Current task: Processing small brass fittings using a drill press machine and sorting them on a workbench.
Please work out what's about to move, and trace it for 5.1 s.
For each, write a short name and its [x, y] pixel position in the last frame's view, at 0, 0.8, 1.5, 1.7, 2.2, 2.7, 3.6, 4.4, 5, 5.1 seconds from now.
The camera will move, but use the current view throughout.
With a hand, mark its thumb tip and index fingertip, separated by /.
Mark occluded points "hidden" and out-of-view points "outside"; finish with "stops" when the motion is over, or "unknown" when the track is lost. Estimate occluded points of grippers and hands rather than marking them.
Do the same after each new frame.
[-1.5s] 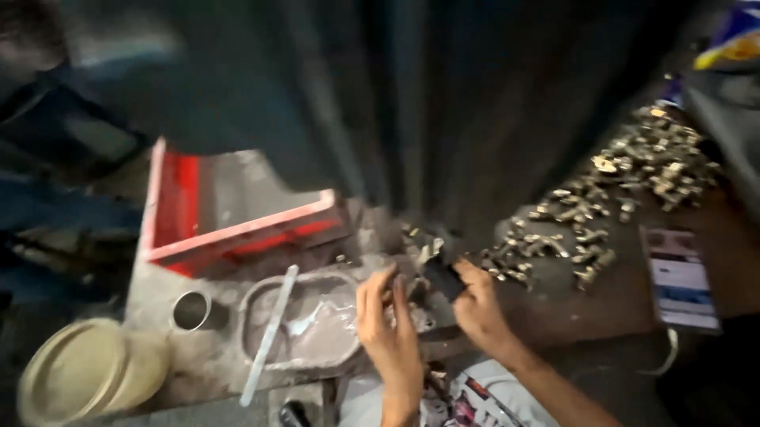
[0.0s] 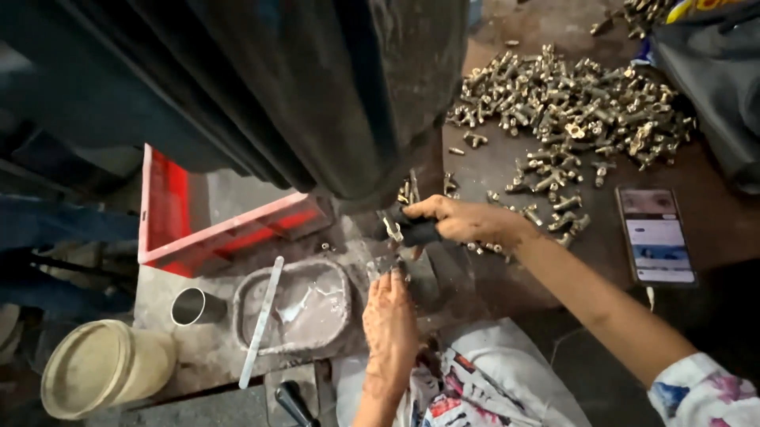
black holder tool: [416, 230] [416, 256] [424, 252] [422, 252] [417, 256] [418, 253] [421, 251] [424, 286] [426, 257] [416, 260]
brass valve fitting: [392, 229] [398, 234] [407, 232] [404, 232] [397, 238] [400, 234] [400, 237] [357, 280] hidden hidden
brass valve fitting: [398, 270] [409, 290] [409, 290] [409, 290] [409, 290] [409, 290] [409, 290] [409, 290] [401, 233] [395, 236]
left hand: [401, 297]/[395, 269] [447, 339]/[443, 330] [319, 315]/[320, 308] [319, 316]/[318, 308] [385, 335]/[379, 328] [409, 321]/[402, 315] [367, 282]/[346, 257] [337, 307]/[344, 300] [388, 251]/[375, 226] [382, 251]/[371, 224]
right hand: [417, 244]/[395, 237] [423, 267]/[396, 249] [425, 265]/[410, 252] [433, 271]/[425, 246] [420, 266]/[400, 250] [428, 270]/[406, 252] [439, 263]/[422, 237] [466, 307]/[436, 293] [434, 267]/[422, 242] [429, 268]/[429, 246]

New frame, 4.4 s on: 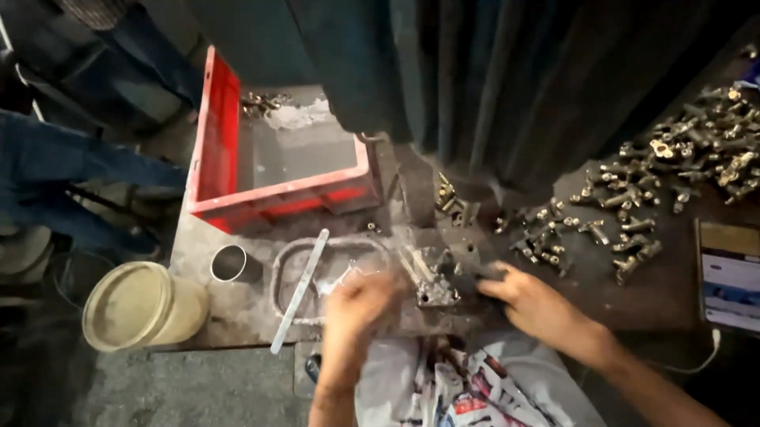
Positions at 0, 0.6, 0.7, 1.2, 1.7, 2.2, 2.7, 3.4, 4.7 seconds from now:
black holder tool: [475, 282] [479, 252] [468, 254] [469, 246] [488, 227] [487, 224] [477, 227] [479, 253] [481, 241]
brass valve fitting: [456, 275] [461, 224] [456, 226] [447, 223] [457, 222] [454, 221] [450, 219] [465, 231] [465, 219]
brass valve fitting: hidden hidden hidden hidden [509, 335] [460, 268] [462, 279] stops
left hand: [395, 291]/[400, 284] [466, 243]/[459, 214] [460, 242]/[457, 211] [552, 269]/[564, 248] [507, 342]/[514, 344] [473, 306]/[484, 270] [557, 321]/[564, 306] [375, 298]/[375, 287] [447, 270]/[431, 248]
right hand: [518, 312]/[488, 292] [485, 264]/[477, 236] [481, 264]/[484, 241] [493, 256]/[480, 234] [482, 234]/[463, 230] [477, 235]/[457, 232] [466, 249]/[449, 241] [483, 271]/[458, 242] [482, 252]/[461, 239]

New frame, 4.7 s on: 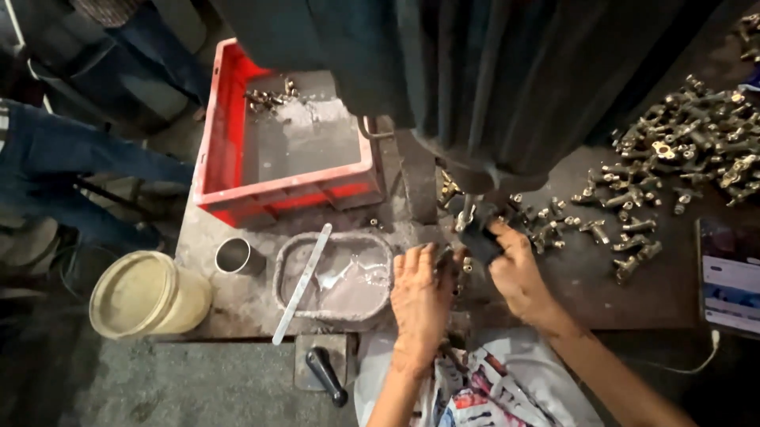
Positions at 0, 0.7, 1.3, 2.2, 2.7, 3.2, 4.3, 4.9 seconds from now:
black holder tool: [480, 238] [477, 245] [476, 249] [480, 260] [466, 272] [475, 256] [472, 244] [485, 221]
brass valve fitting: [464, 217] [460, 221] [460, 224] [461, 246] [321, 167] hidden hidden hidden
brass valve fitting: [464, 272] [464, 272] [464, 272] [464, 272] [464, 272] [463, 224] [455, 221] [462, 214]
brass valve fitting: hidden hidden hidden hidden hidden hidden [563, 288] [479, 256]
left hand: [446, 267]/[430, 246] [433, 298]/[419, 276] [427, 257]/[413, 232] [425, 268]/[434, 244] [363, 256]/[362, 242] [458, 241]/[455, 215] [573, 281]/[571, 265] [473, 311]/[492, 278]
right hand: [481, 250]/[460, 237] [482, 257]/[458, 242] [485, 259]/[470, 246] [498, 276]/[472, 250] [500, 302]/[472, 281] [473, 255]/[465, 245] [493, 255]/[476, 222] [480, 228]/[466, 227]

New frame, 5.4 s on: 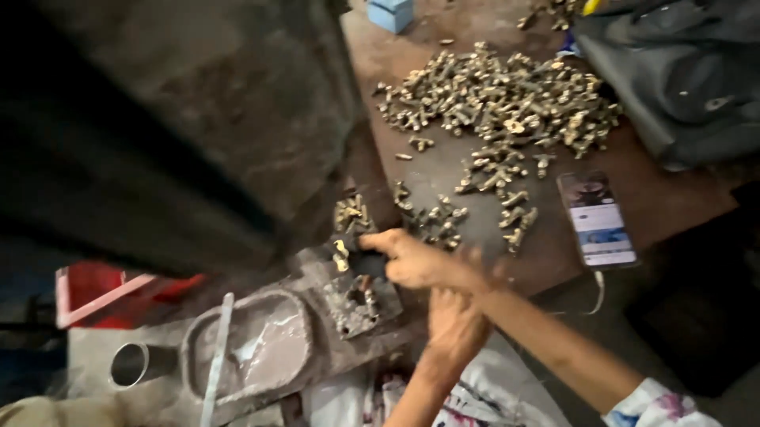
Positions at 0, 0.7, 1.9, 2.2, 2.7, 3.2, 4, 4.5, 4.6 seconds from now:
black holder tool: [367, 261] [363, 268] [381, 266] [377, 272] [359, 286] [373, 276] [376, 278] stops
brass valve fitting: [341, 255] [340, 261] [362, 247] [356, 254] [337, 267] [354, 258] [357, 257] [356, 259] [354, 265]
left hand: [496, 298]/[497, 262] [630, 252]/[610, 195] [282, 364]/[282, 345] [288, 353]/[288, 340] [334, 361]/[330, 352] [371, 338]/[363, 335] [336, 337]/[329, 325] [337, 355]/[320, 337] [325, 345]/[306, 324]
right hand: [382, 272]/[357, 263] [381, 280]/[358, 263] [390, 278]/[368, 269] [388, 286]/[362, 276] [369, 300]/[336, 279] [377, 284]/[357, 278] stops

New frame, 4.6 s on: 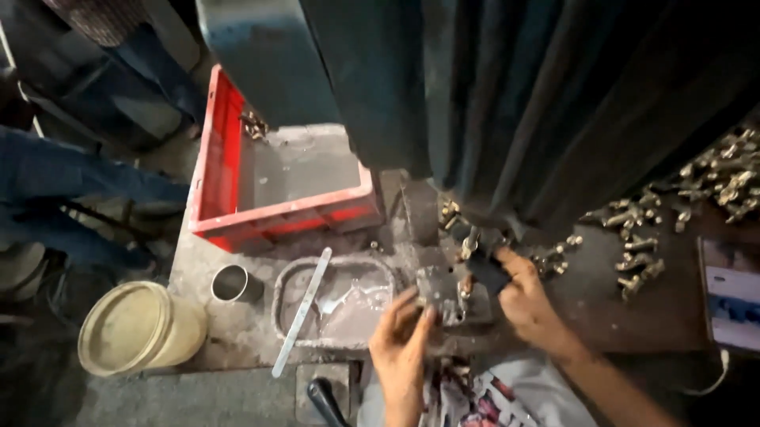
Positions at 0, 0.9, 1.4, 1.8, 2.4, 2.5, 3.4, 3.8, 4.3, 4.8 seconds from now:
black holder tool: [488, 270] [480, 306] [487, 269] [481, 272] [490, 252] [483, 258] [463, 257] [487, 246] [479, 254] [481, 255]
brass valve fitting: [464, 301] [464, 301] [465, 251] [463, 245] [461, 237] [456, 236] [437, 243] [466, 223] [463, 234] [465, 233]
brass valve fitting: hidden hidden hidden hidden [486, 297] [469, 280] [462, 287] stops
left hand: [430, 314]/[414, 288] [418, 344]/[424, 329] [470, 275]/[458, 246] [493, 321]/[501, 296] [484, 314]/[477, 295] [469, 302]/[469, 279] [544, 286]/[548, 273] [373, 299]/[373, 289] [373, 294]/[374, 284] [442, 323]/[437, 312]
right hand: [490, 278]/[465, 258] [522, 328]/[494, 308] [494, 281]/[469, 254] [492, 273]/[467, 252] [482, 256]/[469, 254] [487, 260]/[468, 241] [485, 275]/[453, 249] [489, 266]/[463, 251] [481, 271]/[460, 250] [485, 271]/[460, 250]

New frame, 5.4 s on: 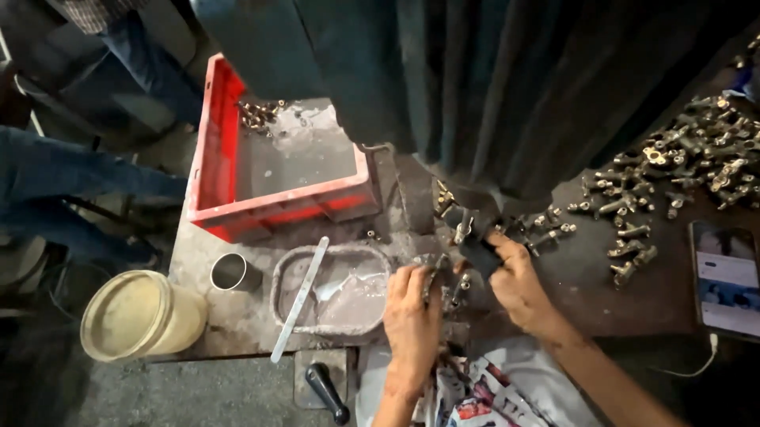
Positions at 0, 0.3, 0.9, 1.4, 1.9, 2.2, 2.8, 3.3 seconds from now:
black holder tool: [480, 253] [476, 257] [482, 249] [486, 274] [475, 281] [482, 265] [471, 252] [486, 234]
brass valve fitting: [463, 229] [461, 234] [461, 229] [465, 259] hidden hidden hidden hidden
brass valve fitting: [461, 287] [461, 287] [461, 287] [461, 287] [461, 287] [467, 237] stops
left hand: [436, 283]/[431, 267] [434, 274]/[427, 256] [428, 273]/[403, 240] [445, 264]/[436, 243] [428, 290]/[422, 268] [469, 253]/[459, 229] [525, 283]/[527, 273] [507, 320]/[510, 295]
right hand: [486, 271]/[461, 247] [485, 268]/[460, 251] [488, 255]/[464, 242] [508, 292]/[484, 262] [503, 298]/[478, 271] [478, 269]/[463, 248] [479, 250]/[473, 243] [473, 241]/[458, 239]

